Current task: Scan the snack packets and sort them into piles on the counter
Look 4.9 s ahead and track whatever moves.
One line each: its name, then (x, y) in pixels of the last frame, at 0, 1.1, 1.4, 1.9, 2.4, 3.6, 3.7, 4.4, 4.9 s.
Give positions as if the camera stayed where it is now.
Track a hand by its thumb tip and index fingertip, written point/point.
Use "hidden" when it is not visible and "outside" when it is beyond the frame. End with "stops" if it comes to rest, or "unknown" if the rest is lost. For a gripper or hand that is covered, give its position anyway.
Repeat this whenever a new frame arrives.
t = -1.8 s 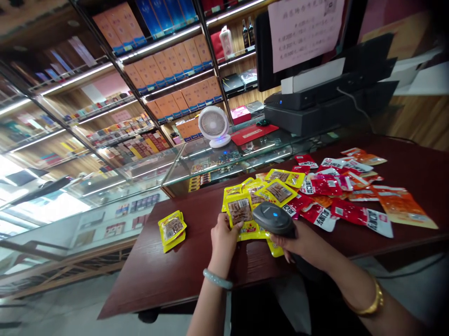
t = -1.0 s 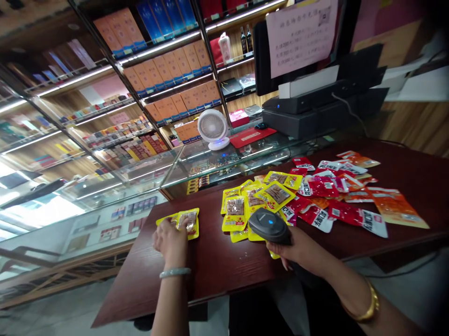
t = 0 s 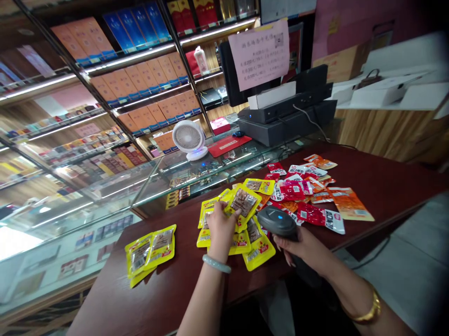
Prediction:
handheld barcode scanner: (282, 228) (264, 237) (263, 242) (248, 241) (240, 243) (250, 247) (250, 247) (231, 261) (241, 257)
yellow snack packet: (243, 203) (159, 243) (142, 250) stops
yellow snack packet: (208, 217) (208, 217) (208, 217) (207, 230) (196, 234) (160, 235) stops
yellow snack packet: hidden hidden hidden (203, 215) (203, 215) (203, 215) (202, 218) (197, 236) (162, 235)
left hand: (237, 211)/(227, 206) (163, 240)/(149, 241) (211, 229)/(201, 231) (208, 238)/(197, 237) (197, 243)/(187, 241) (203, 220)/(200, 225) (200, 220)/(198, 223) (190, 240)/(193, 232) (150, 241)/(147, 237)
right hand: (271, 238)/(274, 241) (252, 252)/(260, 254) (251, 260)/(259, 259) (237, 262)/(245, 256) (228, 263)/(237, 258) (238, 268)/(246, 261) (238, 268)/(246, 260) (220, 287)/(229, 277) (229, 282)/(240, 276)

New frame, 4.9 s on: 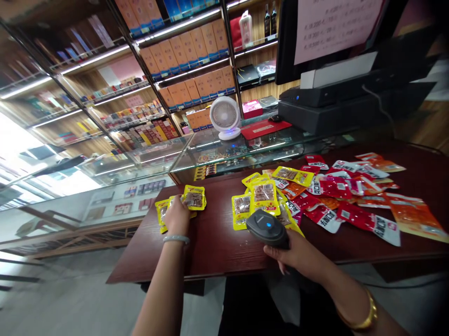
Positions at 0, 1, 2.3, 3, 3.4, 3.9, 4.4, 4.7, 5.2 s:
handheld barcode scanner: (272, 233) (276, 232) (275, 231) (298, 227) (295, 224) (286, 226) (294, 227) (297, 231) (295, 231)
yellow snack packet: (194, 198) (208, 196) stops
yellow snack packet: (241, 210) (240, 210) (196, 229) (207, 228) stops
yellow snack packet: (265, 196) (265, 196) (265, 196) (268, 195) (263, 205) (190, 223) (192, 221) (192, 227) (192, 227)
yellow snack packet: hidden hidden hidden (265, 223) (265, 223) (265, 223) (265, 223) (262, 215) (259, 215)
left hand: (184, 201)/(181, 197) (237, 216)/(228, 209) (186, 234)/(182, 228) (260, 203)/(249, 199) (251, 212)/(245, 205) (186, 223)/(173, 221) (209, 218)/(198, 210) (259, 225)/(247, 212) (253, 226)/(241, 214)
right hand: (259, 250)/(267, 249) (265, 245)/(274, 247) (264, 247)/(270, 245) (285, 239)/(290, 238) (282, 233)/(288, 237) (273, 238)/(282, 242) (281, 237)/(288, 245) (285, 243)/(292, 246) (283, 244)/(291, 246)

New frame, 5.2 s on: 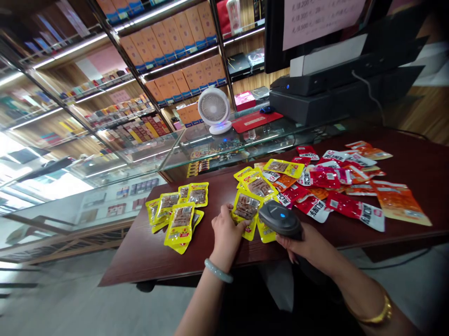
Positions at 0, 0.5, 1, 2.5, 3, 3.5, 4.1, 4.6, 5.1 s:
handheld barcode scanner: (284, 224) (279, 225) (284, 223) (287, 224) (294, 222) (297, 220) (297, 219) (297, 220) (282, 221)
yellow snack packet: (246, 211) (196, 207) (170, 213) (167, 216) stops
yellow snack packet: (259, 187) (259, 187) (259, 187) (260, 194) (189, 192) (192, 189) (190, 194) stops
yellow snack packet: hidden hidden hidden (254, 176) (254, 176) (254, 176) (254, 176) (246, 181) (245, 190)
left hand: (245, 221)/(233, 209) (199, 215)/(184, 210) (174, 212)/(158, 212) (243, 197)/(243, 195) (178, 194)/(175, 192) (207, 192)/(205, 191) (245, 181)/(239, 191) (246, 185)/(243, 190) (242, 199)/(240, 202)
right hand: (272, 237)/(281, 239) (267, 238)/(275, 243) (270, 236)/(279, 240) (275, 237)/(280, 235) (281, 234)/(283, 231) (284, 231)/(284, 230) (286, 228)/(287, 228) (285, 231)/(292, 236) (270, 234)/(274, 234)

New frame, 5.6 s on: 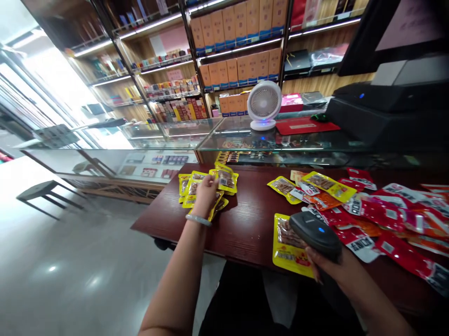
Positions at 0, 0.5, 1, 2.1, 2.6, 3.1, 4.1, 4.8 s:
handheld barcode scanner: (319, 240) (329, 242) (345, 246) (319, 246) (309, 244) (307, 241) (327, 239) (317, 232)
yellow snack packet: (225, 178) (210, 180) (212, 180) (212, 180) hidden hidden hidden hidden
large yellow snack packet: (291, 245) (291, 245) (299, 242) (283, 227) (224, 180) (206, 180) stops
small yellow snack packet: (282, 186) (282, 186) (282, 186) (282, 186) (282, 186) (282, 186) (277, 196) (284, 202)
left hand: (219, 180)/(217, 184) (207, 182)/(198, 177) (298, 243)/(285, 212) (262, 211)/(265, 211) (206, 177)/(204, 180) (200, 174)/(194, 171) (274, 203)/(263, 187) (273, 210)/(270, 198)
right hand: (303, 248)/(310, 263) (313, 248)/(319, 261) (327, 251)/(328, 263) (302, 256)/(308, 260) (295, 252)/(306, 268) (292, 249)/(301, 257) (312, 244)/(312, 244) (302, 240)/(304, 240)

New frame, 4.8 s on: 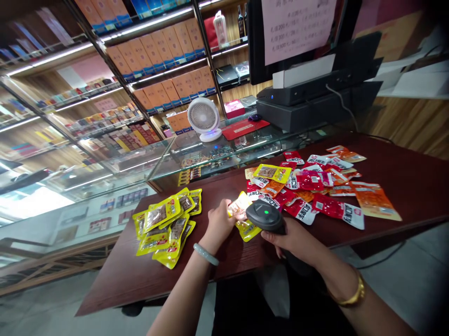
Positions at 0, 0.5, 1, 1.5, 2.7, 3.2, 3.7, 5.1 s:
handheld barcode scanner: (269, 221) (272, 223) (297, 208) (309, 206) (301, 211) (306, 213) (304, 205) (279, 192)
small yellow snack packet: (240, 205) (205, 210) (215, 202) (215, 202) hidden hidden hidden hidden
long yellow snack packet: (272, 173) (272, 173) (272, 173) (273, 175) (204, 207) stops
red and white snack packet: hidden hidden hidden hidden (266, 178) (266, 178) (264, 174) (218, 190)
left hand: (237, 215)/(232, 205) (198, 202)/(202, 189) (258, 180)/(257, 171) (267, 177)/(273, 172) (190, 217)/(208, 207) (236, 184)/(238, 178) (262, 184)/(251, 176) (256, 199)/(246, 186)
right hand: (259, 234)/(264, 233) (262, 236)/(268, 237) (286, 217)/(287, 219) (298, 213)/(299, 215) (290, 221)/(294, 228) (294, 221)/(300, 230) (294, 212)/(298, 218) (267, 199)/(273, 203)

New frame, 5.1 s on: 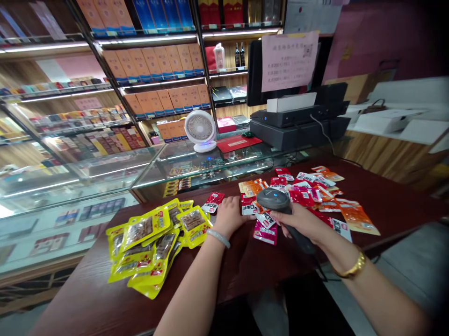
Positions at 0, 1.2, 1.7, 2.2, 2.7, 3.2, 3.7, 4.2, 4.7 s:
handheld barcode scanner: (278, 205) (277, 214) (267, 209) (284, 218) (292, 222) (286, 222) (290, 225) (308, 226) (303, 230)
red and white snack packet: (248, 205) (248, 208) (240, 210) (218, 202) stops
small orange snack packet: (261, 201) (261, 201) (261, 201) (261, 201) (250, 201) (245, 204) (220, 215) (225, 218) (225, 218)
left hand: (252, 213)/(241, 199) (250, 216)/(240, 202) (240, 211)/(234, 204) (214, 196)/(209, 187) (249, 213)/(245, 198) (237, 212)/(239, 197) (208, 203)/(211, 196) (272, 219)/(261, 204) (262, 223)/(257, 207)
right hand: (268, 212)/(271, 216) (265, 220)/(267, 219) (256, 214)/(261, 217) (272, 223)/(276, 230) (279, 225)/(282, 231) (274, 227)/(276, 231) (278, 231)/(276, 230) (295, 231)/(299, 239) (292, 236)/(295, 240)

